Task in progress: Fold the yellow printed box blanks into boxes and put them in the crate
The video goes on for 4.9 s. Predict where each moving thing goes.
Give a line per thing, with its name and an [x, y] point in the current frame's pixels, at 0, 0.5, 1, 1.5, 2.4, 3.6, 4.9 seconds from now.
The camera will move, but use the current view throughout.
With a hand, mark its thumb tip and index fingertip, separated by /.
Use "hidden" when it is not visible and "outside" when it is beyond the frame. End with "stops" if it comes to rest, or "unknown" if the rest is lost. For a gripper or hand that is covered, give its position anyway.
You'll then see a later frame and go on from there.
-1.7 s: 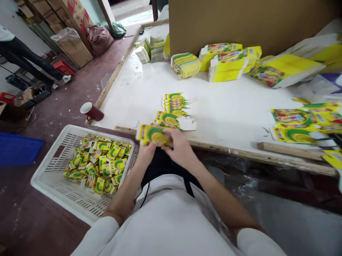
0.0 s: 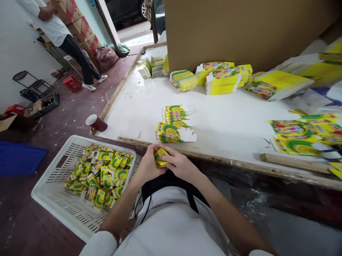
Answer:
yellow printed box blank: [161, 157] [138, 152] hidden hidden hidden hidden hidden
yellow printed box blank: hidden hidden [155, 146] [154, 154] [160, 154] [162, 155] [162, 158]
left hand: [165, 166]/[159, 147] [140, 160]/[137, 148] [157, 153]/[155, 140] [152, 153]/[149, 150] [153, 154]/[154, 147] [166, 167]/[162, 146] [165, 167]/[162, 145]
right hand: [164, 163]/[156, 159] [166, 150]/[165, 136] [164, 156]/[164, 141] [158, 165]/[162, 159] [163, 155]/[166, 156] [166, 161]/[168, 142] [168, 166]/[161, 161]

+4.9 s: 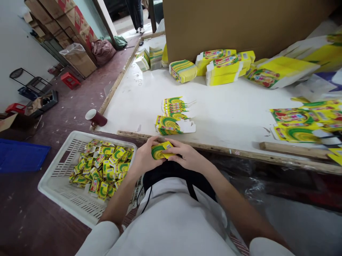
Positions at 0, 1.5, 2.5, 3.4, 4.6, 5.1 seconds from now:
yellow printed box blank: hidden [155, 143] [163, 148] hidden hidden hidden
yellow printed box blank: hidden hidden hidden [167, 123] [157, 149] [166, 150]
left hand: [164, 159]/[160, 137] [142, 141]/[147, 138] [164, 157]/[160, 141] [135, 153]/[127, 143] [160, 160]/[153, 138] [166, 158]/[163, 146]
right hand: [167, 157]/[160, 152] [166, 145]/[162, 145] [165, 153]/[158, 147] [176, 129]/[174, 119] [164, 150]/[157, 147] [160, 149]/[158, 135]

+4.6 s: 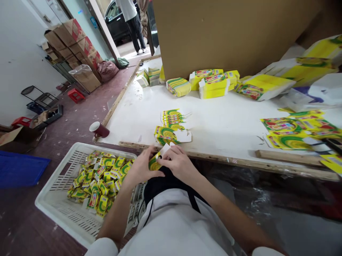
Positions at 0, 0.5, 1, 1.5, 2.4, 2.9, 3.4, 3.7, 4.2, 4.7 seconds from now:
yellow printed box blank: [158, 159] [166, 160] [159, 161] [162, 164] hidden hidden hidden hidden hidden hidden
yellow printed box blank: hidden hidden hidden hidden [167, 133] [147, 150] [148, 157] [159, 154] [166, 158] [165, 160]
left hand: [160, 170]/[154, 148] [167, 169]/[164, 157] [162, 170]/[158, 156] [166, 173]/[163, 158] [144, 163]/[137, 151] [139, 144]/[149, 144] unknown
right hand: [164, 160]/[157, 157] [161, 159]/[159, 145] [165, 164]/[159, 162] [168, 169]/[161, 168] [175, 141]/[172, 131] [152, 168]/[155, 153] [157, 167]/[152, 167] [169, 155]/[160, 154] [166, 152]/[156, 147] [163, 156]/[159, 145]

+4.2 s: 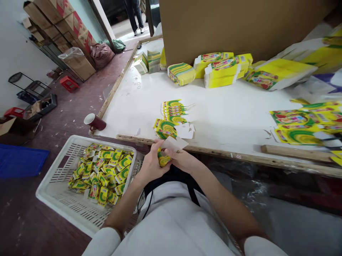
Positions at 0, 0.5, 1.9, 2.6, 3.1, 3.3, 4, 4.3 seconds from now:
yellow printed box blank: hidden hidden hidden [166, 128] [167, 128] [167, 127] [149, 145] [153, 149]
left hand: [169, 161]/[162, 141] [164, 162]/[165, 147] [163, 162]/[162, 138] [131, 153]/[118, 141] [164, 154]/[159, 141] [163, 152]/[159, 141] [136, 145]/[149, 138] [138, 146]/[145, 139]
right hand: [166, 148]/[155, 142] [163, 153]/[158, 140] [165, 164]/[158, 162] [173, 135]/[171, 125] [175, 135]/[172, 127] [175, 135]/[173, 126] [155, 156]/[154, 148] [167, 149]/[162, 150]

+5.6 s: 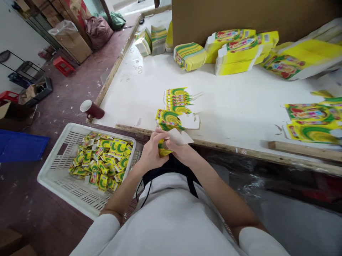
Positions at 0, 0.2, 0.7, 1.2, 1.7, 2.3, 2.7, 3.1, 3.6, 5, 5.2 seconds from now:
yellow printed box blank: [168, 144] [163, 143] [158, 144] [164, 148] hidden hidden hidden hidden hidden hidden hidden
yellow printed box blank: hidden hidden hidden hidden [169, 118] [142, 136] [158, 138] [159, 143] [169, 145] [163, 143] [163, 145]
left hand: [165, 153]/[167, 136] [166, 154]/[163, 137] [162, 151]/[161, 136] [164, 157]/[166, 129] [133, 150]/[120, 134] [133, 130]/[147, 128] [149, 137]/[154, 135] [163, 154]/[154, 128] [171, 155]/[166, 135] [163, 153]/[160, 137] [162, 153]/[161, 139]
right hand: [166, 141]/[156, 128] [160, 149]/[158, 128] [162, 149]/[152, 145] [167, 155]/[159, 154] [175, 127]/[174, 115] [150, 156]/[153, 138] [160, 143]/[161, 140] [166, 144]/[159, 143] [164, 142]/[158, 131] [163, 151]/[160, 148] [164, 151]/[161, 148]

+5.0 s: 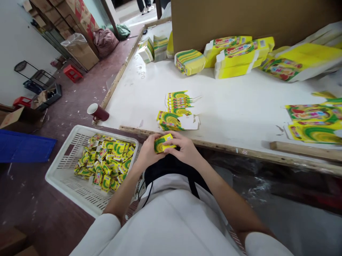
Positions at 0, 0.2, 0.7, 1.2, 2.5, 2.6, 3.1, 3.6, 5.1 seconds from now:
yellow printed box blank: [164, 143] [164, 145] [141, 138] hidden hidden hidden hidden hidden hidden
yellow printed box blank: hidden hidden [170, 119] [170, 118] [154, 135] [152, 134] [146, 134] [148, 133] [175, 141]
left hand: [164, 153]/[161, 138] [163, 153]/[162, 140] [145, 145]/[136, 136] [140, 145]/[135, 137] [155, 133]/[160, 127] [153, 134]/[159, 125] [144, 131]/[154, 127] [145, 129]/[153, 126] [174, 151]/[171, 129]
right hand: [164, 151]/[161, 148] [165, 151]/[162, 148] [171, 127]/[173, 115] [174, 125]/[175, 120] [156, 144]/[166, 137] [156, 145]/[165, 134] [154, 151]/[158, 131] [154, 151]/[158, 129] [173, 135]/[168, 123]

